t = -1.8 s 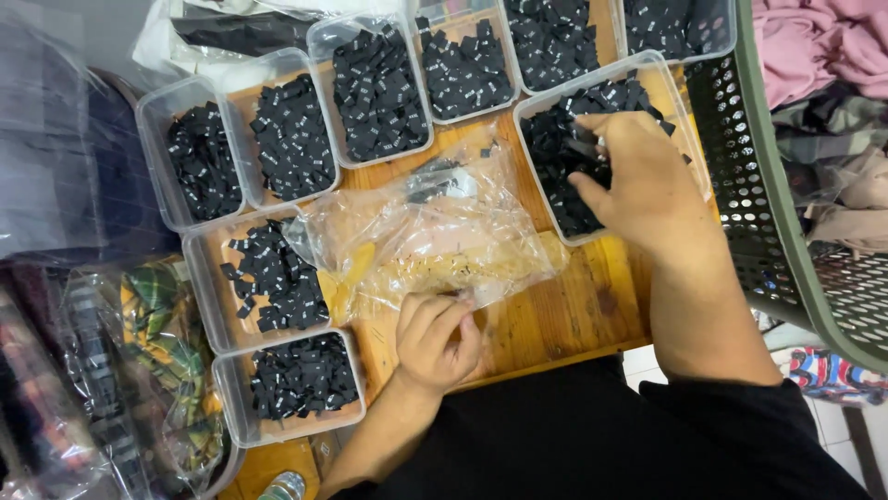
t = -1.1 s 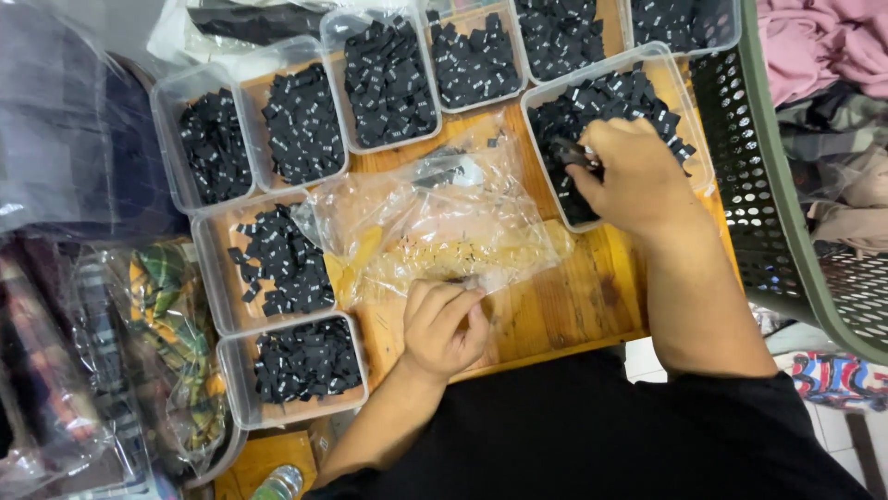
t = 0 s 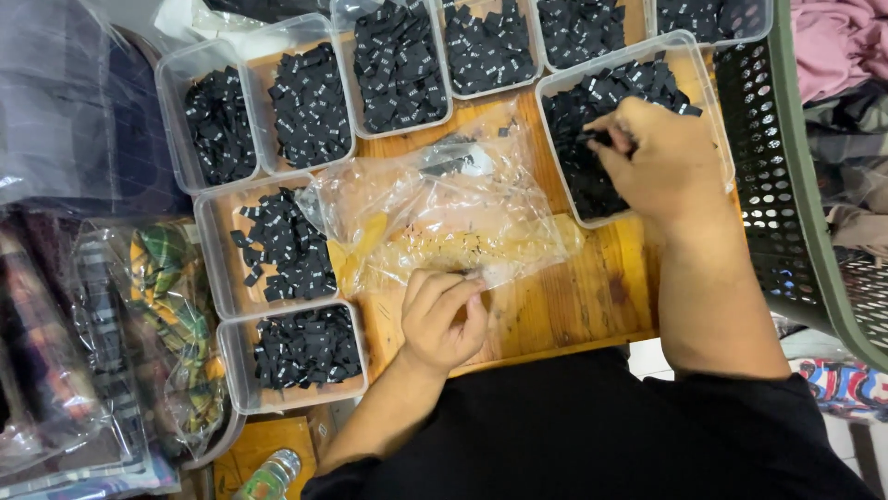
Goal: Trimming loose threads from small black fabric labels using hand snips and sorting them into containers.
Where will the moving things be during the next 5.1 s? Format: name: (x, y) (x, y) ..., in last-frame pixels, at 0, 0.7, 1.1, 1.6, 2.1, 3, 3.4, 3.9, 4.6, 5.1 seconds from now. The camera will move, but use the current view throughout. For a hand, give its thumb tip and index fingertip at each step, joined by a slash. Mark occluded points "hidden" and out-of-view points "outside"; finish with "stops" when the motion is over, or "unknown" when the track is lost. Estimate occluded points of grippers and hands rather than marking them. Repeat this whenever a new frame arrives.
black metal thread snips: (623, 139) (658, 193) (510, 302) (517, 308) (524, 314) (538, 276) (501, 268) (471, 257) (471, 266) (471, 269)
bunch of black fabric labels: (598, 140) (571, 218) (482, 310) stops
small black fabric label: hidden hidden hidden hidden hidden (453, 316) (442, 264) (424, 255) (424, 265) (425, 267)
left hand: (476, 291)/(487, 284) (423, 305)/(435, 290) (435, 322)/(448, 310) (441, 315)/(451, 300) (436, 322)/(450, 311) (447, 317)/(447, 321) (437, 272)/(436, 257) (420, 263)/(418, 251) (420, 269)/(420, 259) (419, 271)/(422, 262)
right hand: (589, 149)/(617, 147) (574, 211)/(646, 226) (486, 317)/(504, 312) (478, 322)/(489, 314) (501, 322)/(504, 314) (504, 283)/(535, 287) (502, 275)/(484, 264) (469, 267)/(471, 240) (471, 275)/(473, 258) (473, 276)/(476, 258)

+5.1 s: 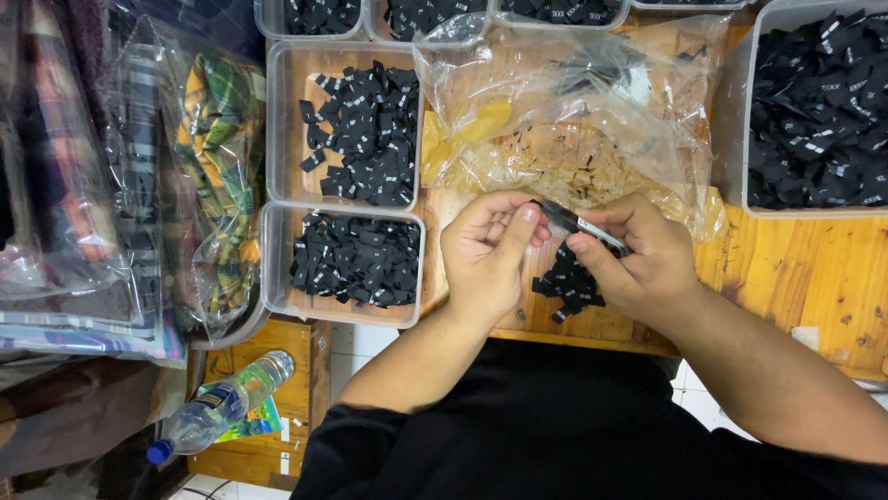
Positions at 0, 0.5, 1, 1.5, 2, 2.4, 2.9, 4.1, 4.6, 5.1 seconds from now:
black metal thread snips: (581, 225) (581, 229) (582, 229) (582, 231) (583, 232) (583, 233) (581, 227) (627, 206) (638, 221) (597, 274)
small black fabric label: (538, 204) (541, 210) (541, 212) (541, 214) (541, 216) (541, 219) (541, 213) (575, 220) (575, 224) (567, 217)
left hand: (531, 208)/(535, 198) (536, 212)/(539, 202) (536, 216)/(542, 204) (533, 217)/(536, 206) (534, 216)/(537, 205) (542, 219)/(544, 211) (542, 214)/(545, 206) (504, 210)/(534, 252) (539, 245)/(538, 186) (558, 231)/(535, 194)
right hand: (582, 234)/(590, 214) (580, 236)/(589, 218) (580, 235)/(590, 219) (580, 235)/(590, 218) (580, 233)/(588, 216) (580, 236)/(589, 216) (580, 229)/(589, 216) (601, 208)/(596, 200) (598, 214)/(598, 204) (573, 242)/(566, 237)

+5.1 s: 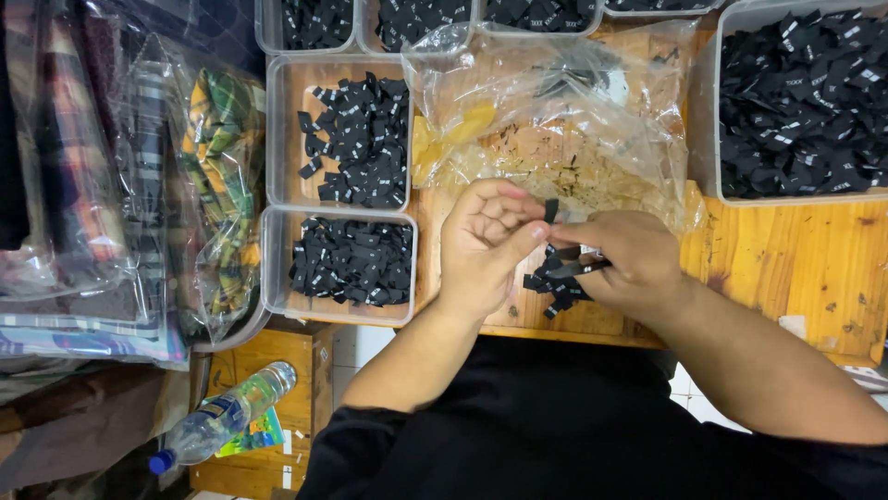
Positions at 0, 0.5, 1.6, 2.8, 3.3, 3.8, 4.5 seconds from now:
black metal thread snips: (581, 265) (607, 219) (566, 228) (564, 229) (572, 210) (588, 213) (633, 242)
small black fabric label: (551, 211) (558, 220) (530, 212) (532, 215) (530, 205) (534, 202) hidden
left hand: (542, 225)/(520, 191) (548, 231)/(523, 202) (524, 216)/(526, 199) (526, 219)/(527, 208) (518, 211)/(526, 194) (527, 222)/(534, 197) outside
right hand: (557, 235)/(550, 231) (577, 223)/(574, 209) (567, 228)/(557, 230) (566, 230)/(561, 237) (583, 210)/(568, 224) (583, 218)/(565, 216) (642, 280)/(598, 234)

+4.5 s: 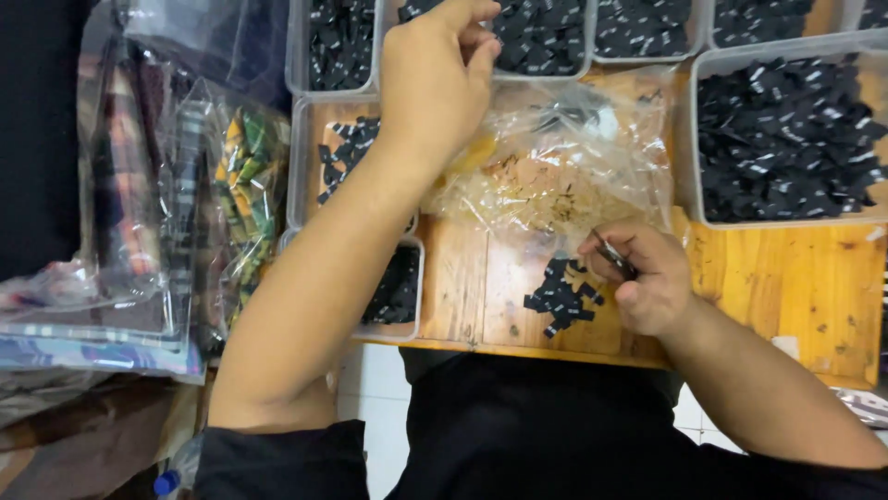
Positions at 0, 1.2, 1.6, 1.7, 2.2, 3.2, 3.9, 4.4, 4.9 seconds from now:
black metal thread snips: (615, 258) (623, 255) (619, 263) (618, 263) (616, 261) (586, 243) (592, 232) (572, 240) (574, 244)
small black fabric label: hidden hidden hidden hidden (534, 285) (550, 245) (551, 223) (538, 221) (544, 229)
left hand: (491, 48)/(499, 12) (525, 304)/(540, 288) (539, 304)/(536, 280) (542, 302)/(538, 282) (529, 285)/(531, 283) (546, 255)/(542, 249) (547, 228)/(551, 215) (531, 224)/(533, 213) (541, 232)/(544, 224)
right hand: (622, 292)/(585, 252) (603, 265)/(594, 247) (599, 270)/(590, 250) (598, 271)/(590, 251) (597, 270)/(587, 251) (567, 252)/(563, 244) (585, 235)/(567, 232) (574, 243)/(567, 242) (573, 247)/(569, 249)

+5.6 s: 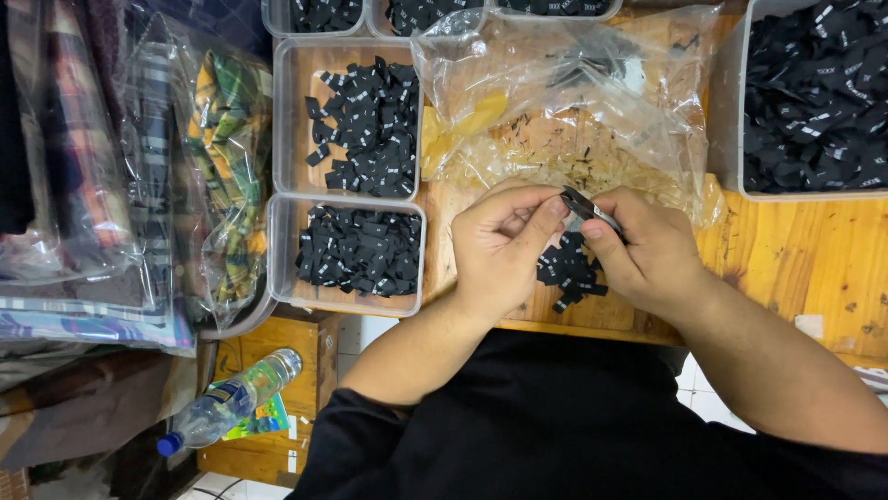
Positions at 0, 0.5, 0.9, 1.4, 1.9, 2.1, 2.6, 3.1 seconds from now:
black metal thread snips: (592, 211) (590, 210) (588, 208) (587, 208) (583, 209) (583, 202) (586, 192) (583, 205)
right hand: (593, 212)/(589, 220) (590, 213)/(588, 220) (591, 211)/(588, 223) (590, 210)/(584, 223) (586, 212)/(583, 223) (586, 206)/(582, 219) (600, 196)/(586, 212) (585, 208)/(582, 216)

